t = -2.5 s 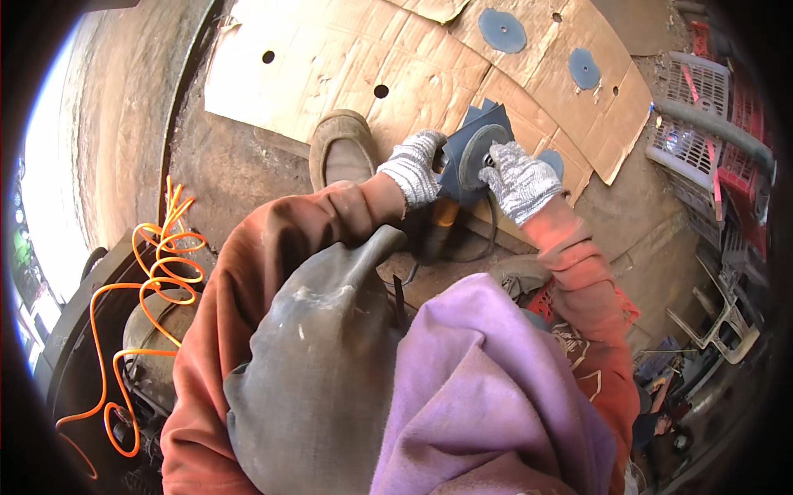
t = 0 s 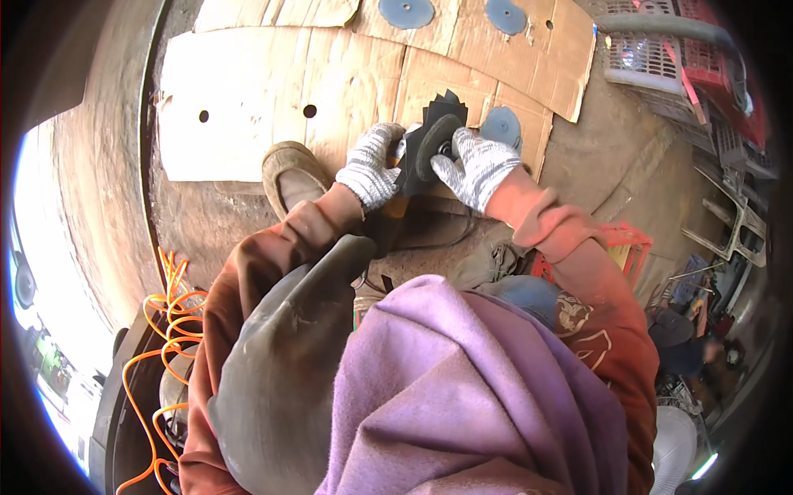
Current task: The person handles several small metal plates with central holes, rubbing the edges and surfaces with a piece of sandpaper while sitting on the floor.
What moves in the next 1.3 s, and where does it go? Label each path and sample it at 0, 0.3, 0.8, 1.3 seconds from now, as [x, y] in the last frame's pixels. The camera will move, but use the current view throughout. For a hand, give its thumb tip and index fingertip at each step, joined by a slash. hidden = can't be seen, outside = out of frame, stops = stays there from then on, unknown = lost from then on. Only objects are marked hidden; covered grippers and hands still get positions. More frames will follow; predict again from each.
angle grinder with blue sandpaper sheets: [428, 151] [428, 153] [411, 146] [402, 147]
left hand: [410, 162]/[401, 127] [417, 161]/[406, 136] [385, 153]/[388, 126] [366, 160]/[371, 136]
right hand: [434, 159]/[455, 137] [432, 161]/[454, 146] [492, 130]/[496, 144] [496, 159]/[512, 118]

